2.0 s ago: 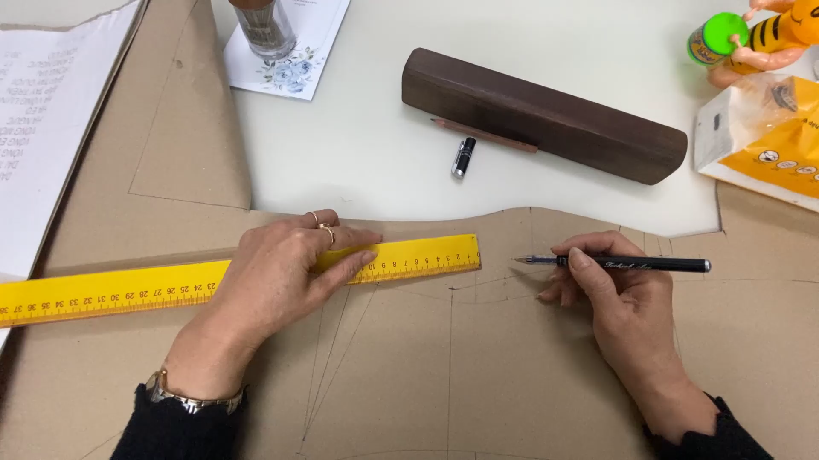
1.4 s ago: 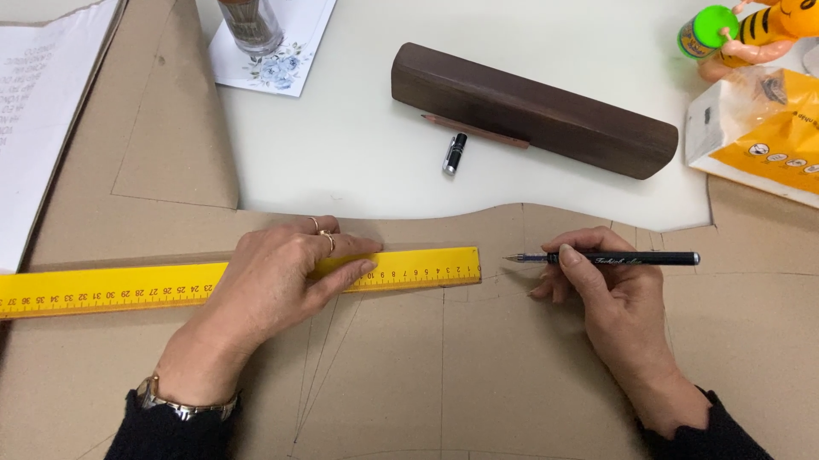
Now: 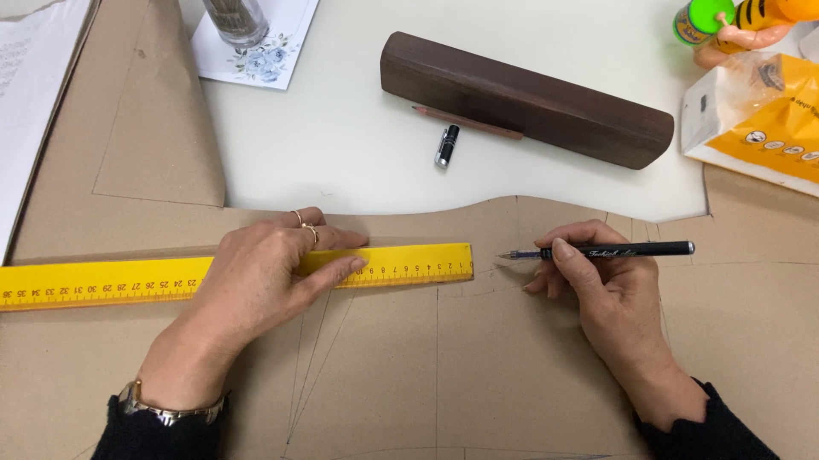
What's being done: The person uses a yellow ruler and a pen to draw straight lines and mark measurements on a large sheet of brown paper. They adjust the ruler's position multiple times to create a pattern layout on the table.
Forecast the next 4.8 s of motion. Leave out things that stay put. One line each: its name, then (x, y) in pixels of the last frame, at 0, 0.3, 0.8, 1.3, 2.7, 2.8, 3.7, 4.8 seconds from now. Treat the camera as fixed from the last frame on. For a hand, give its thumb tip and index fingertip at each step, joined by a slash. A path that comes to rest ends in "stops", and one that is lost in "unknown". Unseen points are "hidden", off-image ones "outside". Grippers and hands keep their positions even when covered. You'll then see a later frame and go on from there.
yellow ruler: (182, 279) (186, 281) (202, 288) (204, 289) (203, 291) (203, 292) (194, 281) (197, 299)
left hand: (357, 261)/(363, 242) (361, 264)/(365, 243) (372, 272)/(363, 261) (372, 272)/(361, 262) (377, 273)/(364, 261) (378, 274)/(365, 260) (371, 254)/(356, 245) (374, 265)/(363, 251)

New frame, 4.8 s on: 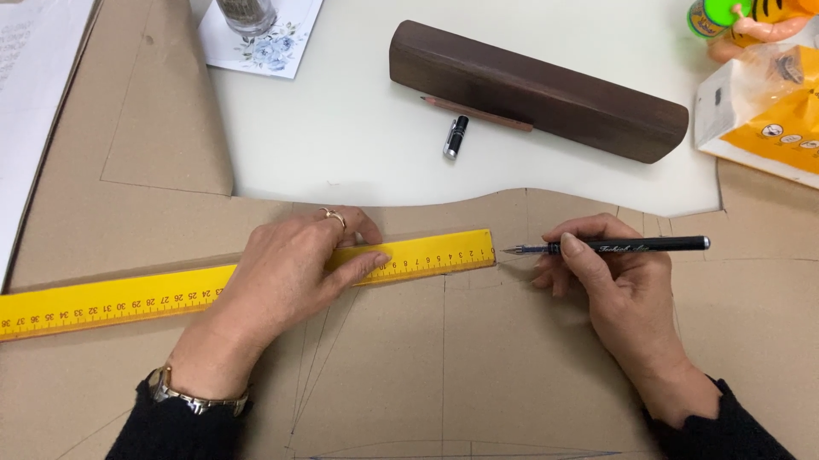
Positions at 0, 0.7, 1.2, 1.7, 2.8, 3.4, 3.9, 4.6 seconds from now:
black pen: (609, 245) (609, 246) (607, 251) (595, 260) (589, 261) (593, 260) (598, 257) (599, 258)
right hand: (564, 237)/(546, 240) (560, 240)/(546, 241) (553, 247)/(544, 243) (551, 251)/(535, 247) (544, 255)/(532, 246) (548, 251)/(537, 244) stops

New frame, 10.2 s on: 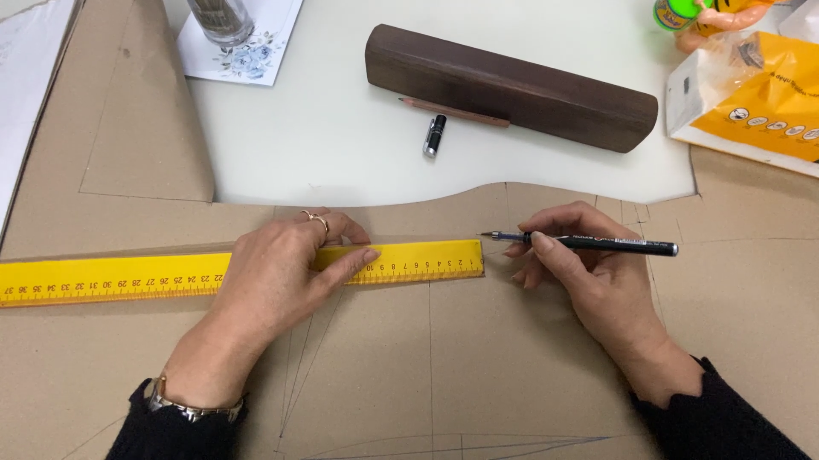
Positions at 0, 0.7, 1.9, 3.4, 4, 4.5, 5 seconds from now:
yellow ruler: (196, 273) (199, 273) (200, 273) (158, 265) (173, 265) stops
black pen: (581, 241) (582, 247) (565, 276) (574, 259) stops
left hand: (370, 255)/(359, 249) (372, 254)/(357, 247) (372, 257)/(356, 248) (340, 238)/(326, 238) (348, 254)/(338, 254) stops
right hand: (533, 236)/(524, 230) (536, 239)/(521, 235) (516, 279)/(505, 285) (525, 256)/(515, 254) stops

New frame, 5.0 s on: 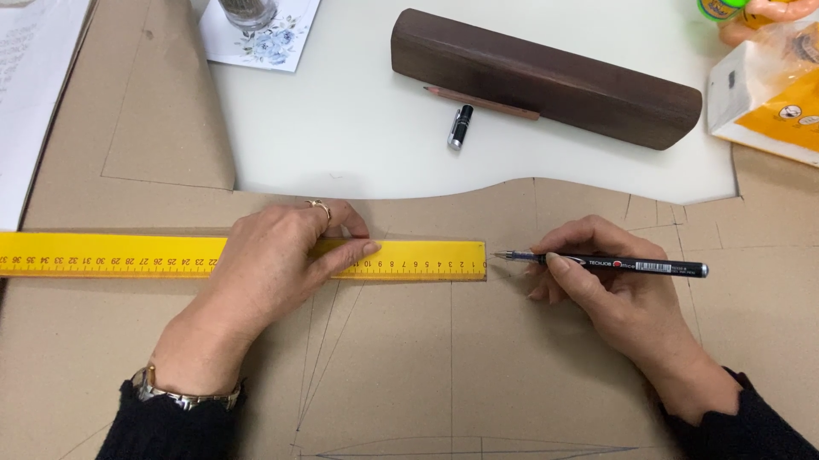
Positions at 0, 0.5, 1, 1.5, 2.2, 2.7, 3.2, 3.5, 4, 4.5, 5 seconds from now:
black pen: (600, 262) (601, 262) (603, 263) (594, 267) (599, 268) (599, 277) stops
right hand: (549, 257)/(538, 252) (548, 258)/(539, 253) (547, 259)/(539, 254) (542, 266)/(531, 260) (548, 267)/(532, 259) (546, 275)/(532, 283) stops

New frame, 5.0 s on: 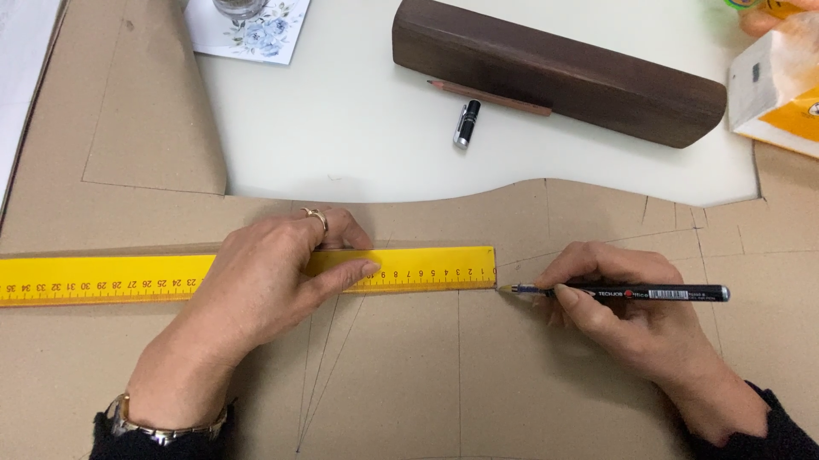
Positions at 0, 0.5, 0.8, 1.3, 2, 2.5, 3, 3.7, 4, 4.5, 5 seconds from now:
yellow ruler: (179, 277) (177, 277) (177, 277) (176, 278) (172, 298) (173, 300) stops
black pen: (614, 291) (613, 292) (613, 292) (627, 271) (614, 277) (613, 277) (614, 280) (610, 283) stops
right hand: (558, 288)/(543, 296) (558, 291)/(542, 296) (557, 290)/(540, 295) (574, 263)/(563, 257) (566, 269)/(548, 264) (563, 271)/(549, 266) (562, 273)/(547, 270) (560, 278)/(544, 275) stops

